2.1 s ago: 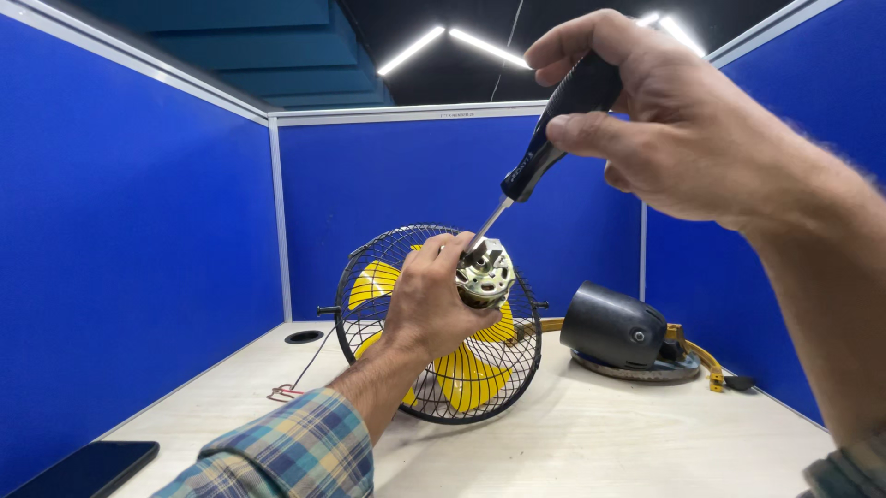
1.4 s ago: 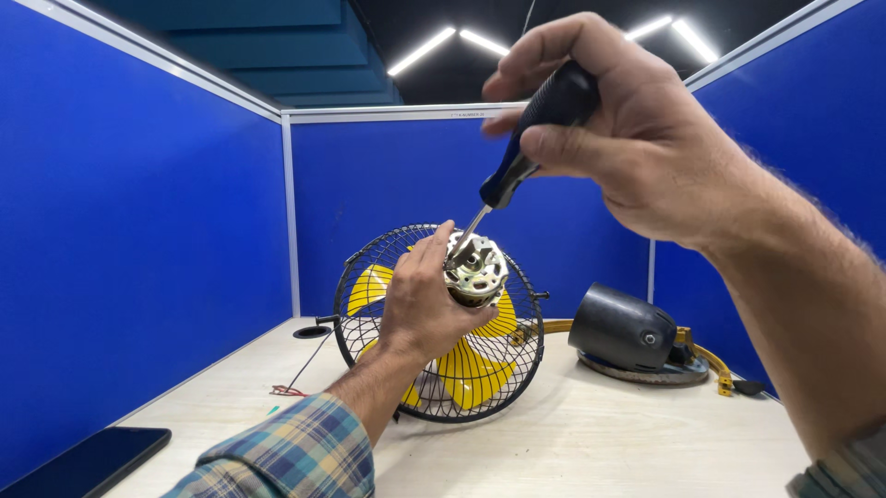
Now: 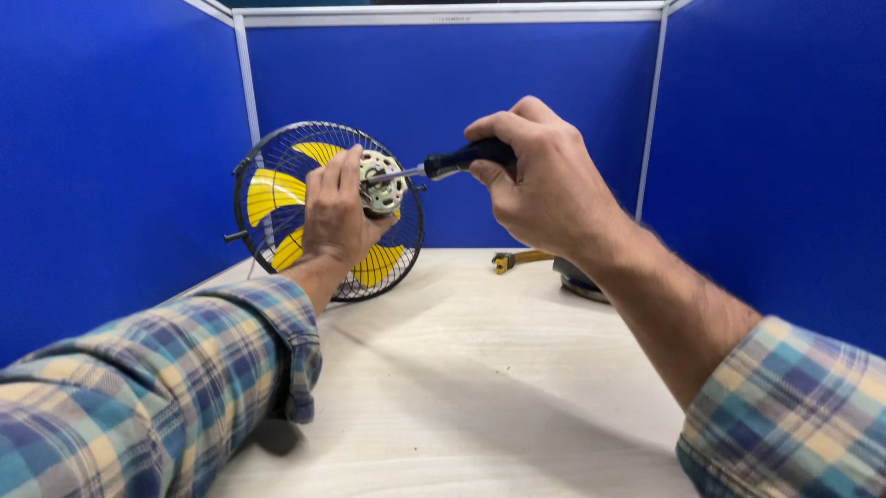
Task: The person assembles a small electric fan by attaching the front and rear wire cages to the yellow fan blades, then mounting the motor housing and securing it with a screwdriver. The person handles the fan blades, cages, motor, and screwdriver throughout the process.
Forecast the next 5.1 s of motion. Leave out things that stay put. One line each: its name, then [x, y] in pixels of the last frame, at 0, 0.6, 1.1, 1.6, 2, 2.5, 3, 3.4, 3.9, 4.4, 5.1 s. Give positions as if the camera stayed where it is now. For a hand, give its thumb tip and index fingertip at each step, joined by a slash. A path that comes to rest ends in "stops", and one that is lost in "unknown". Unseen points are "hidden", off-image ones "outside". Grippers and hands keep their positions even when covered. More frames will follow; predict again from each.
caged yellow-bladed fan with motor: [339, 205] [354, 188] [361, 190] [370, 197] [369, 194] [360, 187] [359, 184] [360, 194] [362, 205] stops
black-handled screwdriver: [450, 163] [444, 215] [457, 214] [448, 230] [445, 243] [458, 235] [457, 255] [448, 264] [445, 267] [452, 268] [457, 259]
left hand: [397, 217]/[358, 148] [384, 248]/[399, 195] [404, 215]/[388, 162] [407, 214]/[386, 166] [407, 212]/[387, 163] [406, 207]/[386, 160] [407, 213]/[390, 163] [407, 218]/[388, 167] [419, 230]/[390, 172] stops
right hand: [474, 166]/[470, 144] [453, 203]/[458, 170] [468, 215]/[480, 189] [453, 236]/[462, 219] [452, 255]/[452, 227] [469, 249]/[471, 224] [467, 276]/[473, 260] [450, 279]/[463, 277] [456, 274]/[462, 275] [461, 281]/[470, 269] [469, 269]/[468, 268]

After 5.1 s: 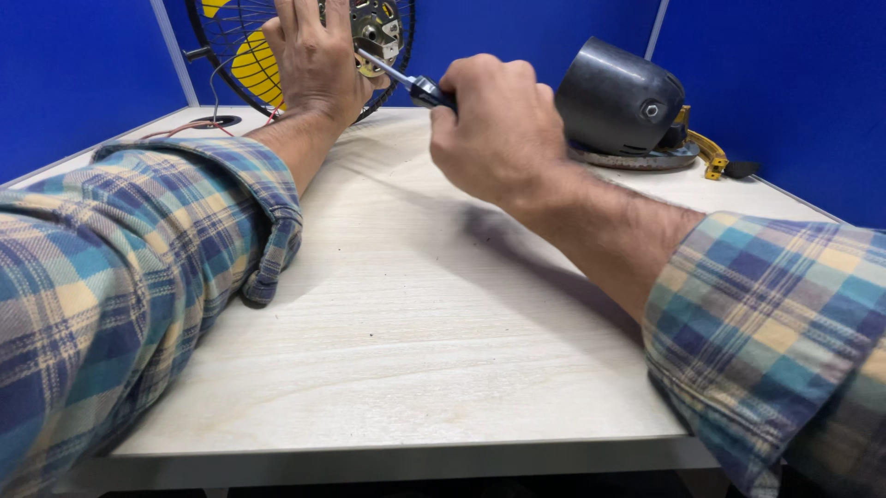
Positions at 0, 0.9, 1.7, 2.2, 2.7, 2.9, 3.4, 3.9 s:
caged yellow-bladed fan with motor: [307, 44] [334, 54] [376, 54] [380, 54] [383, 57] [383, 55] [375, 43] [377, 40]
black-handled screwdriver: [429, 94] [421, 130] [415, 110] [427, 119] [425, 133] [414, 133] [446, 143] [447, 147]
left hand: [384, 78]/outside [380, 86]/[374, 12] [392, 84]/[397, 12] [396, 84]/[397, 19] [402, 83]/[385, 32] [399, 77]/[389, 28] [409, 89]/outside [412, 83]/[409, 6]
right hand: [445, 107]/[444, 108] [409, 115]/[418, 140] [413, 77]/[391, 99] [408, 88]/[394, 113] [412, 112]/[412, 127] [415, 98]/[386, 123] [432, 126]/[435, 136] [432, 144]/[447, 138]

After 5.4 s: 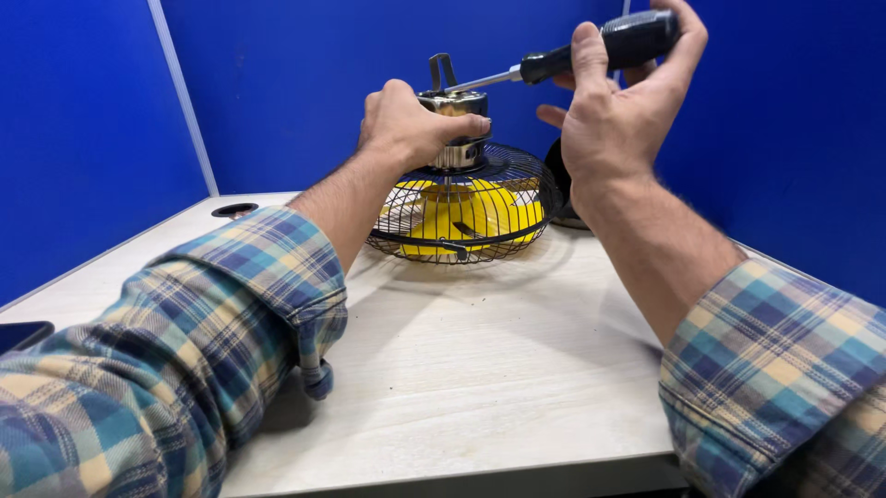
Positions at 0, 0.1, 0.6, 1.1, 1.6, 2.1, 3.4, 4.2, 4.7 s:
caged yellow-bladed fan with motor: [457, 187] [455, 185] [352, 147] [333, 151] [348, 121] [340, 121] stops
black-handled screwdriver: [561, 62] [555, 66] [557, 96] [550, 105] [555, 95] [533, 105] [529, 119] [516, 129] [523, 140]
left hand: [480, 130]/[430, 124] [482, 136]/[438, 126] [411, 142]/[355, 73] [415, 167]/[387, 65] [421, 163]/[408, 70] [421, 159]/[399, 60] [422, 163]/[400, 64] [413, 160]/[392, 60] [413, 159]/[392, 60]
right hand: [585, 31]/[654, 2] [580, 41]/[645, 10] [589, 64]/[658, 27] [584, 68]/[645, 31] [584, 64]/[642, 31] [553, 88]/[610, 64] [547, 102]/[601, 74] [542, 111]/[559, 111] [554, 121]/[557, 123]

